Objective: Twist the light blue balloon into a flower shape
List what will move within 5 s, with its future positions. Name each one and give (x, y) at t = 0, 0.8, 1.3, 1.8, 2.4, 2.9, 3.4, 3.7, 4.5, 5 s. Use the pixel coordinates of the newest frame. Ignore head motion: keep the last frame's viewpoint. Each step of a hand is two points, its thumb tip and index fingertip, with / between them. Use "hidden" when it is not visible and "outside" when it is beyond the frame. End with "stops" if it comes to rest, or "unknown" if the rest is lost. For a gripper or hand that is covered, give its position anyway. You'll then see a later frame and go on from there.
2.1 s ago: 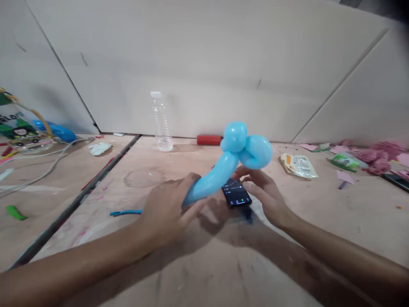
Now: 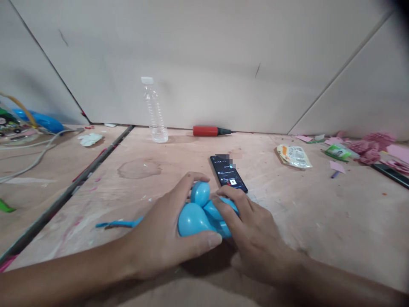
light blue twisting balloon: (203, 215) (201, 218) (207, 245) (215, 254) (209, 232) (210, 237) (212, 240) (211, 243) (204, 237) (252, 240)
left hand: (218, 235)/(210, 184) (215, 220)/(212, 194) (231, 293)/(227, 208) (225, 278)/(246, 235) (215, 305)/(230, 214) outside/(232, 215) (207, 282)/(231, 216) (205, 294)/(230, 216) (226, 276)/(228, 202) (221, 258)/(220, 223)
right hand: (237, 239)/(209, 201) (222, 234)/(207, 202) (218, 268)/(218, 263) (227, 264)/(215, 255) (218, 248)/(207, 215) (216, 265)/(204, 205) (229, 221)/(218, 191) (246, 196)/(231, 174) (227, 230)/(212, 216) (227, 233)/(223, 226)

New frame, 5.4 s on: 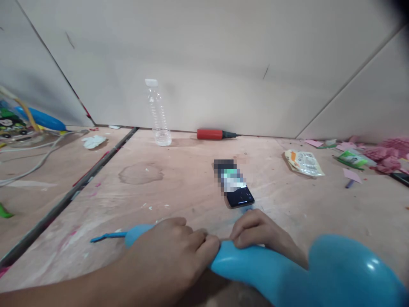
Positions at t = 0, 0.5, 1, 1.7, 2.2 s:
light blue twisting balloon: (275, 271) (279, 252) (272, 259) (283, 241) (277, 259)
left hand: (199, 254)/(203, 263) (199, 245)/(198, 238) (216, 260)/(212, 235) (198, 238)/(201, 242) (208, 250)/(217, 233)
right hand: (240, 258)/(232, 247) (239, 239)/(237, 232) (236, 245)/(227, 235) (270, 226)/(255, 222) unknown

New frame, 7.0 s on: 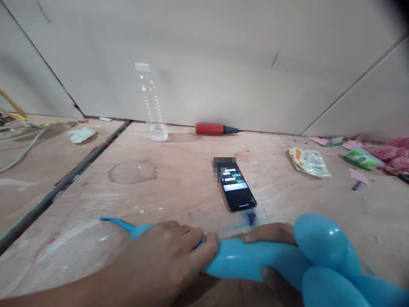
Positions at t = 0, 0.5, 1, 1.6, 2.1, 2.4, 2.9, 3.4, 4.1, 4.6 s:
light blue twisting balloon: (281, 258) (281, 258) (277, 253) (280, 270) (281, 272) (281, 273) (281, 276) (285, 286) stops
left hand: (201, 260)/(214, 247) (202, 258)/(211, 256) (217, 276)/(212, 254) (219, 280)/(215, 257) (215, 278)/(217, 257) (216, 281)/(217, 256) (215, 282)/(216, 258) (215, 289)/(219, 263) (215, 284)/(216, 265) (214, 284)/(215, 266)

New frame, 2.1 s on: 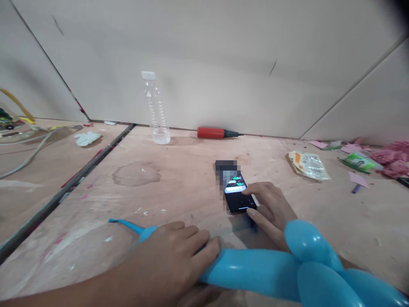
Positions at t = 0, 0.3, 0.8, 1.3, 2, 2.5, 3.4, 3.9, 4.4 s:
light blue twisting balloon: (282, 273) (282, 273) (283, 276) (286, 286) (288, 290) (286, 289) (237, 178) (217, 211) (209, 223)
black smartphone: (235, 186) (235, 186) (235, 186) (235, 186) (235, 186) (234, 186) (223, 147) (242, 159) (242, 159)
left hand: (218, 279)/(219, 258) (218, 281)/(219, 257) (217, 283)/(218, 259) (217, 290)/(221, 264) (217, 285)/(219, 266) (216, 285)/(217, 268) (214, 222)/(200, 211) (206, 245)/(202, 229) (210, 250)/(223, 197)
right hand: (250, 206)/(245, 195) (250, 207)/(245, 195) (248, 211)/(243, 197) (248, 224)/(238, 204) (249, 214)/(242, 197) (239, 203)/(243, 176) (233, 160)/(228, 149) (225, 222)/(220, 216) (220, 248)/(212, 216)

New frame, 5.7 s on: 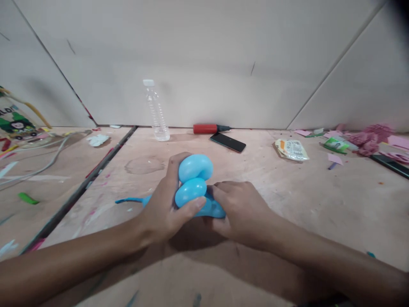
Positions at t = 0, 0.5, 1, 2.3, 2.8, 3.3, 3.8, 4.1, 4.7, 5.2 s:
light blue twisting balloon: (194, 188) (210, 242) (210, 242) (204, 221) (206, 215) (206, 219) (206, 221) (206, 222) stops
black smartphone: (228, 142) (228, 142) (228, 142) (222, 140) (225, 150) (229, 168) (238, 184) (242, 186) stops
left hand: (205, 196)/(196, 159) (216, 270)/(230, 255) (209, 250)/(221, 231) (206, 250)/(222, 249) (208, 262)/(224, 230) (211, 284)/(223, 228) (211, 251)/(224, 226) (211, 255)/(225, 226) (213, 265)/(224, 229) (210, 249)/(224, 230)
right hand: (209, 213)/(210, 205) (207, 216)/(206, 226) (206, 198)/(199, 215) (221, 150)/(222, 146) (227, 160)/(230, 148) (231, 183)/(234, 166) (236, 167)/(238, 176) (239, 165)/(246, 175) (239, 168)/(246, 175) (241, 170)/(247, 176)

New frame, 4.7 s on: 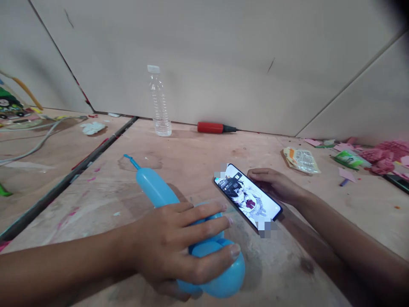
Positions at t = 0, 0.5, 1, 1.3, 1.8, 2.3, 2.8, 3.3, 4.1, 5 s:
light blue twisting balloon: (206, 245) (205, 245) (205, 245) (206, 245) (206, 246) (206, 243) (204, 227) (200, 225) (214, 197) (211, 195)
black smartphone: (247, 198) (250, 201) (250, 204) (250, 204) (243, 200) (244, 183) (244, 182) (241, 181) (251, 158) (251, 158)
left hand: (210, 301)/(226, 255) (207, 279)/(226, 255) (208, 299)/(225, 257) outside/(227, 257) outside/(228, 258) (205, 305)/(229, 257) (207, 281)/(230, 230) (201, 271)/(234, 216) (220, 289)/(219, 188) (214, 206)/(209, 179)
right hand: (247, 177)/(252, 185) (248, 179)/(254, 186) (250, 182)/(256, 189) (250, 183)/(257, 190) (243, 182)/(246, 187) (255, 169)/(252, 169) (246, 172)/(240, 163) (239, 204)/(233, 167) (236, 212)/(230, 193) (220, 210)/(219, 186)

